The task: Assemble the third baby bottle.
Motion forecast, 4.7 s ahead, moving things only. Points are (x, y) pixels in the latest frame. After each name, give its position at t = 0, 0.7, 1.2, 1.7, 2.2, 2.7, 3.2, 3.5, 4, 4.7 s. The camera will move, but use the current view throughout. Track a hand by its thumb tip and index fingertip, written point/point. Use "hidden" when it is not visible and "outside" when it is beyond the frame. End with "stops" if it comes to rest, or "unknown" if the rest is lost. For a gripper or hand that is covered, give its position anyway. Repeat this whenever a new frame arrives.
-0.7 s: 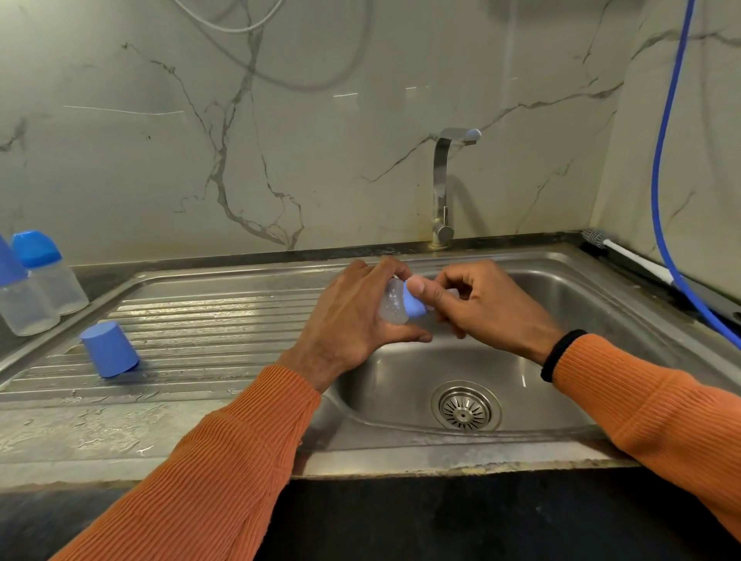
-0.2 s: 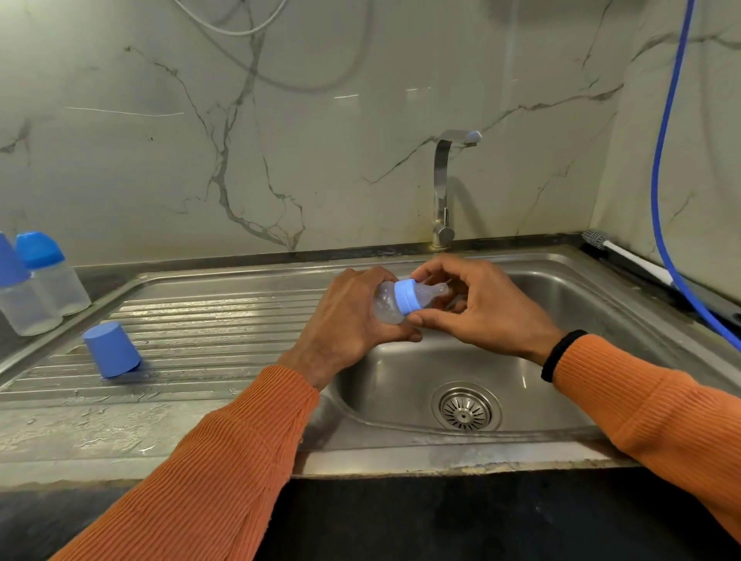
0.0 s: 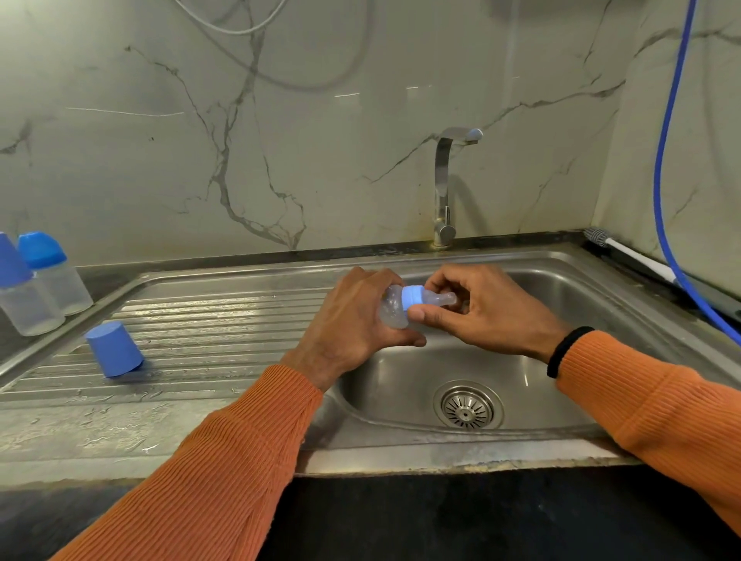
clear baby bottle with blue collar and teat: (397, 304) (397, 309) (231, 296) outside (6, 368) (298, 256) (386, 287) (391, 286) (396, 289) (398, 318)
blue bottle cap: (113, 348) (113, 348) (113, 348) (113, 348) (127, 349) (409, 228) (459, 273) (449, 273) (452, 270) (434, 275)
left hand: (429, 342)/(402, 292) (412, 332)/(398, 290) (265, 278)/(260, 289) outside/(57, 350) outside/(38, 336) (291, 251)/(323, 260) (401, 305)/(383, 266) (413, 303)/(399, 262) (416, 298)/(404, 268) (420, 317)/(406, 291)
right hand: (414, 308)/(427, 303) (412, 289)/(416, 334) (327, 221)/(311, 275) (89, 349)/(55, 300) (112, 348)/(95, 319) (425, 237)/(416, 232) (481, 279)/(468, 255) (472, 279)/(460, 254) (469, 281)/(458, 247) (442, 276)/(447, 249)

